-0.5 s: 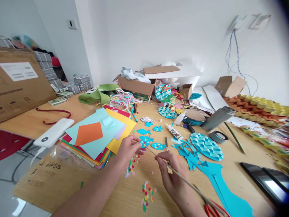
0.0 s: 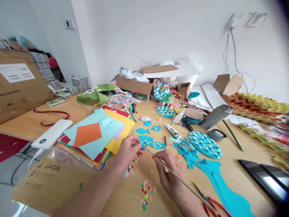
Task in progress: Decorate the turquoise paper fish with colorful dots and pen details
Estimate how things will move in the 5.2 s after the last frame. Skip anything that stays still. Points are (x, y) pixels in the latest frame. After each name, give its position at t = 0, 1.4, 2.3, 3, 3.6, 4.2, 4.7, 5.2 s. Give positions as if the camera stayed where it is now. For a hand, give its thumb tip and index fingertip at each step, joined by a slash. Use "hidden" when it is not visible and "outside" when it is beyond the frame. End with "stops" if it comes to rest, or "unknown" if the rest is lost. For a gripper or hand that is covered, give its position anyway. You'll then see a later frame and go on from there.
long wooden stick: (178, 177) (179, 176) (179, 175) (183, 176) (179, 174) (185, 165) (177, 167) (175, 169)
turquoise paper fish with dots: (145, 140) (145, 140) (146, 140) (146, 142) (146, 142) (140, 137) (142, 140) (152, 148)
left hand: (144, 145)/(140, 143) (144, 145)/(140, 143) (145, 145)/(141, 143) (145, 146)/(142, 144) (144, 148)/(144, 145) (137, 138)/(135, 137) (139, 142)/(137, 139) (147, 151)/(146, 145)
right hand: (157, 158)/(154, 161) (156, 157)/(154, 160) (157, 157)/(155, 160) (159, 156)/(157, 159) (159, 158)/(156, 160) (173, 147)/(168, 141) (186, 163)/(169, 154) (154, 149)/(154, 156)

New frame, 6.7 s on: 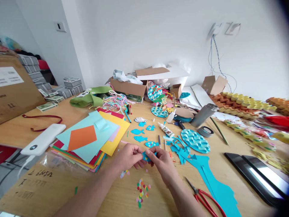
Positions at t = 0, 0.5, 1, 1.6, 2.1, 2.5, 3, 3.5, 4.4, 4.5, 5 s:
long wooden stick: (166, 151) (166, 151) (166, 151) (166, 151) (166, 151) (166, 151) (166, 151) (166, 151) (172, 170) (172, 164) (189, 161)
turquoise paper fish with dots: (147, 156) (146, 152) (147, 148) (155, 136) (154, 131) (155, 130) (151, 134) stops
left hand: (145, 157)/(144, 158) (144, 154)/(142, 155) (141, 152)/(141, 154) (138, 136)/(135, 139) stops
right hand: (145, 149)/(147, 157) (144, 151)/(147, 157) (151, 145)/(152, 152) (160, 133)/(161, 140) (160, 131)/(158, 134) (161, 130)/(159, 134) (159, 131)/(156, 135) (175, 137)/(171, 142) (168, 147)/(168, 152) (170, 145)/(172, 151) (182, 143)/(183, 139)

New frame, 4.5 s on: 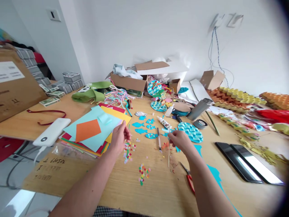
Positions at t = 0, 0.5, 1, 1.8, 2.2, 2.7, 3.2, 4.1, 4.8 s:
long wooden stick: (169, 151) (184, 146) (190, 144) (204, 149) (189, 155) (182, 154) (198, 158) (209, 160) (176, 156)
left hand: (128, 119)/(127, 132) (128, 119)/(125, 134) (129, 121)/(125, 137) (126, 121)/(123, 137) (125, 121)/(123, 138) (124, 121)/(123, 136) (126, 122)/(124, 138) (128, 123)/(126, 139) (129, 125)/(126, 138)
right hand: (168, 136)/(169, 141) (179, 133)/(179, 130) (175, 132)/(176, 132) (178, 135)/(173, 138) (171, 136)/(169, 141) (170, 136)/(169, 138) (183, 136)/(177, 142) (182, 139)/(179, 139) (172, 150)/(166, 147)

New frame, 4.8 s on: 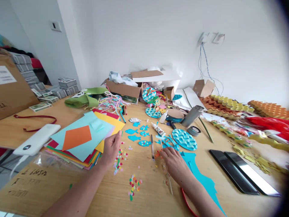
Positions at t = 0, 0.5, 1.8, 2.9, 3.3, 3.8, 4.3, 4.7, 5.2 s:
small turquoise paper fish: (144, 128) (144, 128) (137, 123) (137, 158) stops
red pen: hidden hidden hidden hidden hidden hidden (157, 124) (169, 138) (163, 144)
left hand: (120, 132)/(116, 146) (123, 134)/(116, 146) (124, 135)/(117, 147) (125, 136)/(118, 148) (128, 141)/(124, 153) (126, 139)/(124, 151) (126, 138)/(120, 150) (136, 143)/(131, 154) (134, 170)/(139, 169)
right hand: (166, 158)/(159, 156) (160, 137)/(159, 140) (140, 122)/(141, 124) (161, 157)/(161, 165) (132, 120)/(133, 121) (125, 111)/(127, 110) (156, 123)/(155, 117) (172, 136)/(173, 133) (168, 138)/(167, 147)

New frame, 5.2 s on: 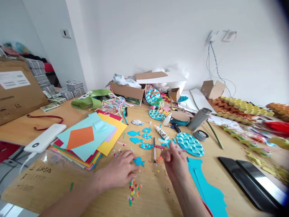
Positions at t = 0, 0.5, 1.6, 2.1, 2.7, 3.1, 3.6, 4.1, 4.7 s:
red pen: (164, 148) (159, 154) (155, 159) (158, 158) (160, 156) (158, 154) (155, 154) (155, 154) (152, 154)
left hand: (135, 173)/(139, 172) (139, 169)/(139, 168) (139, 169)/(137, 167) (138, 168)/(138, 166) (137, 166)/(139, 163) (139, 169)/(139, 167) (139, 169)/(139, 165) (138, 171)/(140, 167) (134, 166)/(139, 165)
right hand: (170, 142)/(170, 151) (153, 149)/(152, 151) (146, 153)/(147, 158) (150, 152)/(150, 156) (153, 150)/(153, 155) (151, 150)/(151, 152) (150, 150)/(150, 153) (149, 150)/(150, 154) (145, 150)/(147, 155)

